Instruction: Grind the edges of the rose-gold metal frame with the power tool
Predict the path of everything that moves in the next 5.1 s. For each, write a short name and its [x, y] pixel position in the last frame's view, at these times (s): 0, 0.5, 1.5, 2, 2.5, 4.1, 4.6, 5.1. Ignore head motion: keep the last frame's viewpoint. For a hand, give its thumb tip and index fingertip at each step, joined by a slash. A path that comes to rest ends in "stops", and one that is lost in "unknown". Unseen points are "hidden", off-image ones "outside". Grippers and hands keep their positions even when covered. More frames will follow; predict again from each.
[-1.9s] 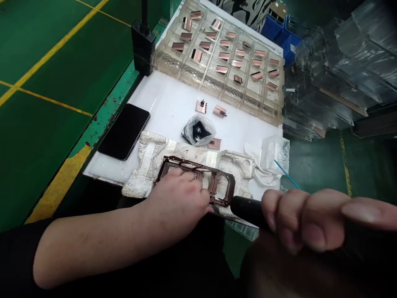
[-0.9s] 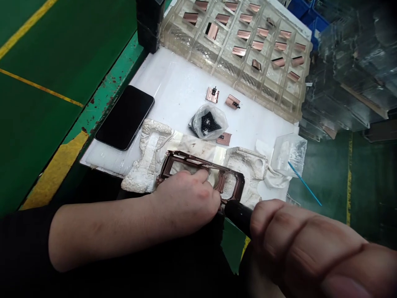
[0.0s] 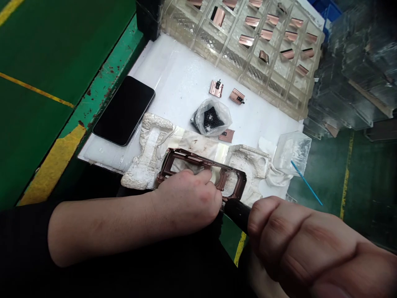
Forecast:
rose-gold metal frame: [203, 174] [204, 177] [216, 189] [216, 189] [210, 178] [204, 173] [209, 173] [218, 165]
black electric screwdriver: [301, 252] hidden hidden hidden hidden [391, 177] outside hidden
left hand: [209, 199]/[203, 205] [211, 198]/[203, 198] [219, 116]/[209, 116] [256, 253]/[259, 253] [218, 182]/[230, 160] [220, 166]/[217, 160] [221, 175]/[224, 158] [200, 190]/[194, 189]
right hand: outside outside/[335, 294] unknown

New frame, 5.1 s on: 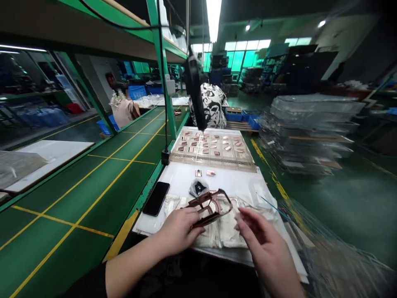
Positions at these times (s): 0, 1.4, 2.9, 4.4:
rose-gold metal frame: [208, 209] [202, 213] [204, 232] [205, 236]
left hand: [202, 229]/[199, 230] [217, 256]/[211, 237] unknown
right hand: [238, 221]/[238, 209] [222, 234]/[211, 214] [207, 250]/[198, 230] [214, 251]/[199, 248]

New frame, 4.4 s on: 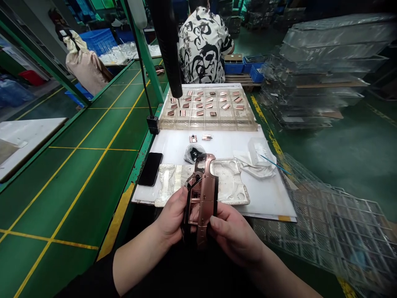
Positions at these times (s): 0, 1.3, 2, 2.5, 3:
rose-gold metal frame: [200, 203] [78, 194] [69, 202] stops
left hand: [187, 185]/[203, 193] [76, 189]/[77, 189] [149, 189]/[151, 178] [180, 203]/[182, 191] [180, 202]/[183, 192]
right hand: [210, 219]/[195, 216] [214, 202]/[211, 194] [252, 188]/[252, 184] [241, 192]/[243, 197] [258, 190]/[259, 192]

